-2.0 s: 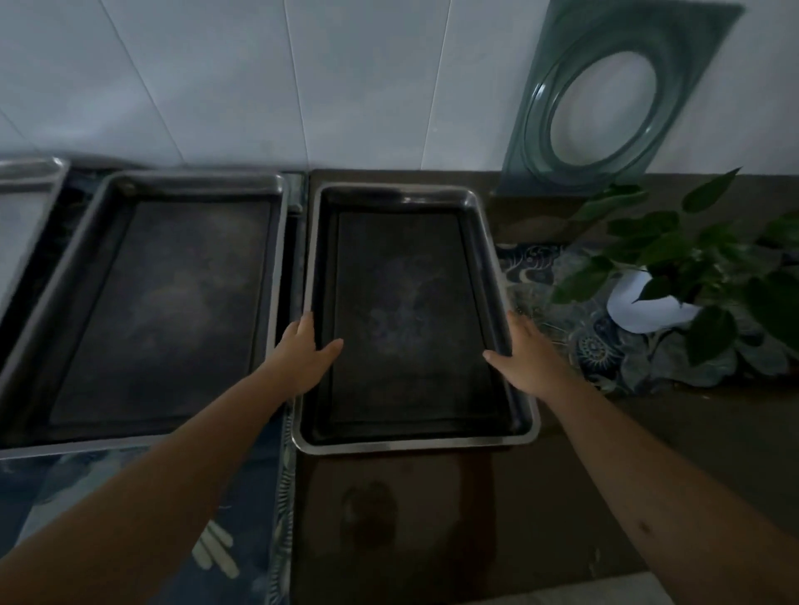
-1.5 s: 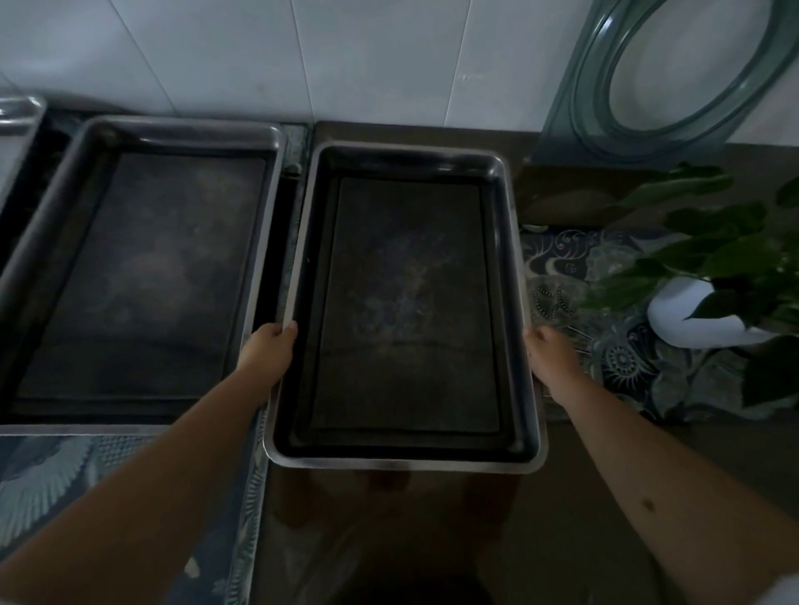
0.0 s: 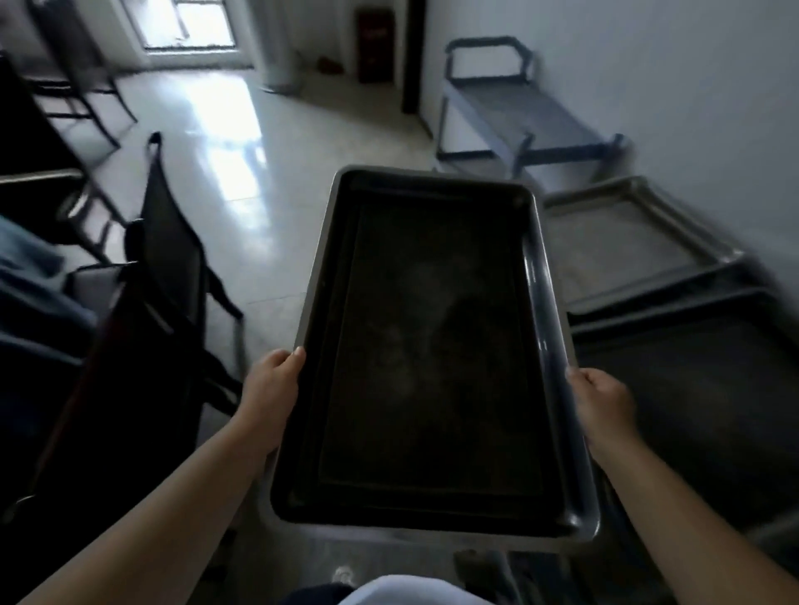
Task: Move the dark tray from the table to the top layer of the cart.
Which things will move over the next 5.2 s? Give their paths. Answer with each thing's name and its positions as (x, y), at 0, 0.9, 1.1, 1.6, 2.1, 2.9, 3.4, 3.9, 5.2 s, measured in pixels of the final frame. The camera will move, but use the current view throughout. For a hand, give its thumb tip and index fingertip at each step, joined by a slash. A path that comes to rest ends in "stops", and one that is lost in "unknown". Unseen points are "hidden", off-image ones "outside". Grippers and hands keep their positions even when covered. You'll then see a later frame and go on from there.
dark metal tray: (434, 343) (283, 236) (293, 194) (306, 122) (361, 89) (441, 65) (469, 69) (488, 74) (514, 77)
left hand: (301, 349)/(309, 372) (181, 268)/(196, 277) (201, 221)/(214, 233) (236, 134)/(244, 145) (312, 88)/(313, 98) (413, 67)/(409, 75) (437, 72)/(435, 78) (444, 83)/(444, 91) (480, 109)/(483, 111)
right hand: (568, 369)/(560, 388) (390, 238)/(391, 255) (390, 201)/(391, 215) (387, 146)/(386, 159) (426, 130)/(423, 137) (485, 112)/(478, 117) (512, 117)/(503, 124) (533, 123)/(528, 123) (579, 143)/(575, 145)

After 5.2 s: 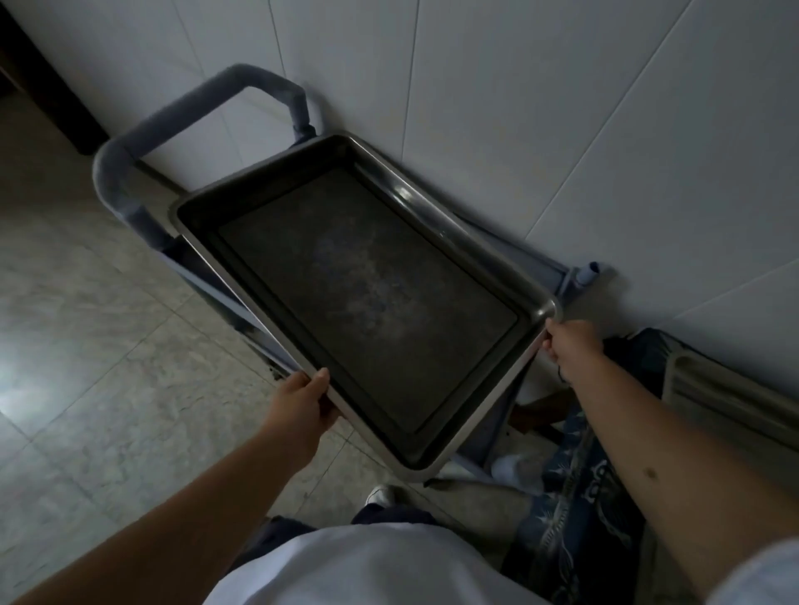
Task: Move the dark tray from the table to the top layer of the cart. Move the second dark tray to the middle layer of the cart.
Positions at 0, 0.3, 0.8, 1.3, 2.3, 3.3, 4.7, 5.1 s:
dark metal tray: (365, 287) (382, 284) (385, 271) (379, 258) stops
left hand: (323, 375)/(334, 375) (371, 385)/(375, 385) (390, 373)/(392, 386) (381, 366)/(369, 378) outside unknown
right hand: (548, 323)/(543, 333) (564, 293)/(560, 305) (538, 338)/(535, 337) (501, 397)/(522, 387) outside unknown

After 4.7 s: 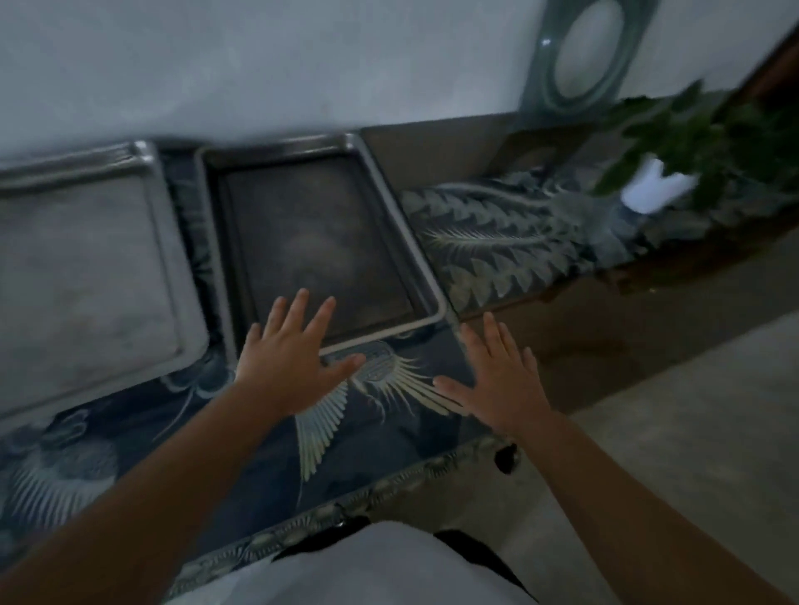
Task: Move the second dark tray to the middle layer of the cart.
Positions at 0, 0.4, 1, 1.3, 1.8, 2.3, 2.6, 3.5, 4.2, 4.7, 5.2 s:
dark metal tray with brownish patch: (315, 243) (315, 243) (319, 245) (330, 265) (340, 278) (251, 275) (109, 367) outside outside outside outside
left hand: (361, 357)/(328, 293) (295, 332)/(245, 297) (260, 313)/(230, 328) (247, 326)/(261, 361) (246, 352)/(270, 375) (138, 420)/(188, 442) outside unknown
right hand: (437, 374)/(465, 320) (394, 322)/(404, 275) (417, 261)/(427, 268) (436, 261)/(441, 289) (453, 276)/(454, 300) (397, 255)/(405, 280) (288, 294)/(309, 320) outside outside outside outside

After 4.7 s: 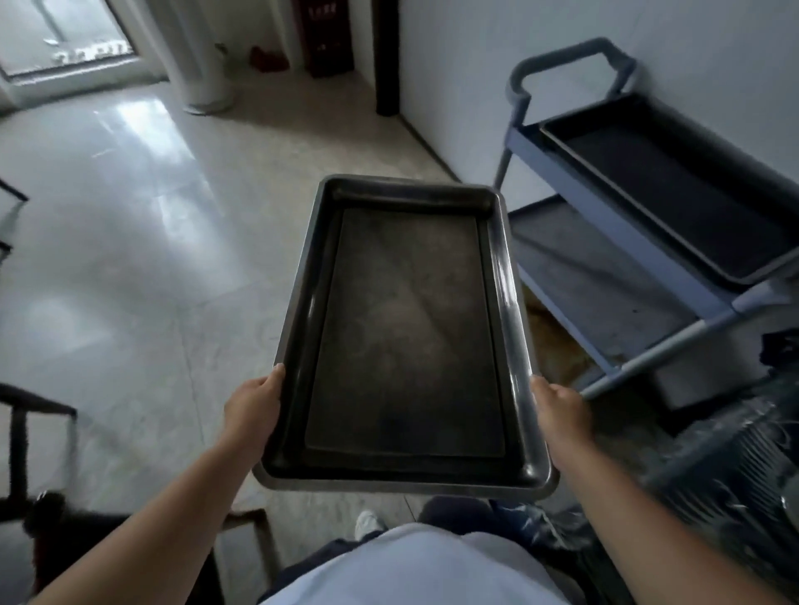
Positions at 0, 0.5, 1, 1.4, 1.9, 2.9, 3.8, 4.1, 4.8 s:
dark metal tray with brownish patch: (407, 327) (451, 272) (487, 242) (503, 222) (524, 247) (541, 264) (549, 259) (549, 256) (565, 249)
left hand: (278, 363)/(293, 392) (353, 267)/(353, 295) (412, 224)/(400, 246) (445, 196)/(430, 212) (469, 224)/(455, 235) (483, 250)/(481, 264) (496, 287)/(497, 302) (504, 278)/(505, 281) (547, 291)/(546, 294)
right hand: (533, 377)/(532, 410) (538, 335)/(529, 356) (548, 322)/(529, 341) (543, 304)/(527, 324) (558, 322)/(540, 333) (589, 319)/(581, 336) (560, 344)/(553, 341) (579, 340)/(572, 338) (581, 345)/(577, 342)

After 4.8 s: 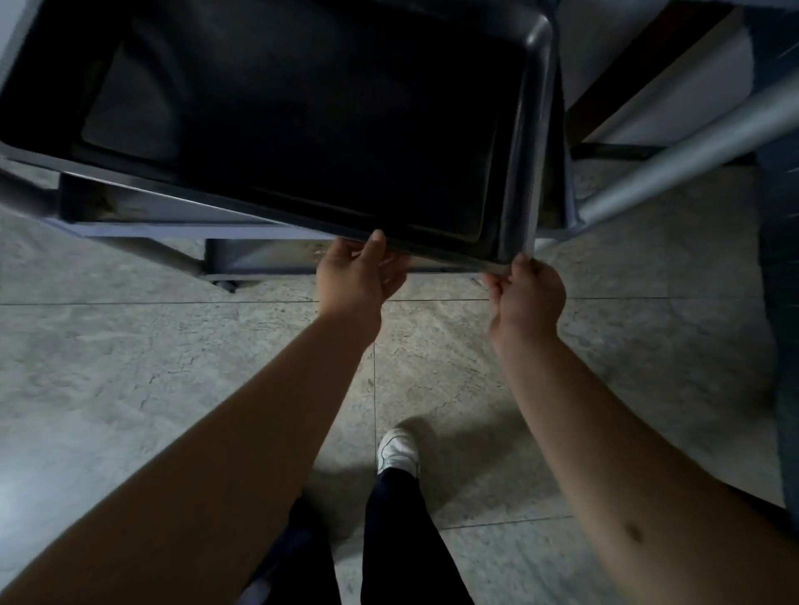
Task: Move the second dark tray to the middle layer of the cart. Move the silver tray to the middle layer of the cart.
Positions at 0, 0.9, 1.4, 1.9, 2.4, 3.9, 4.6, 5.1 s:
dark metal tray with brownish patch: (300, 112) (316, 109) stops
left hand: (373, 233)/(378, 242) (386, 198)/(375, 215) (261, 412)/(177, 177) unknown
right hand: (518, 258)/(506, 259) (511, 203)/(504, 219) (404, 391)/(505, 230) unknown

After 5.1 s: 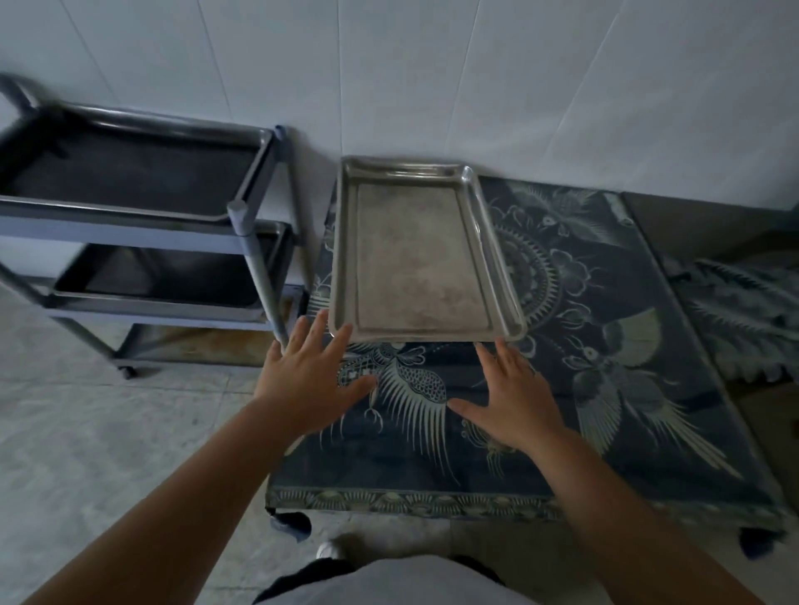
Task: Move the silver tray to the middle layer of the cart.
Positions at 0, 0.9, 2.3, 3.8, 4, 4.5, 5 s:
silver metal tray: (418, 253) (415, 254) (380, 329) outside outside outside outside
left hand: (376, 375)/(346, 316) (359, 274)/(333, 265) (262, 366)/(281, 395) outside outside outside outside
right hand: (449, 400)/(480, 340) (482, 277)/(503, 258) (498, 327)/(494, 349) outside outside outside outside

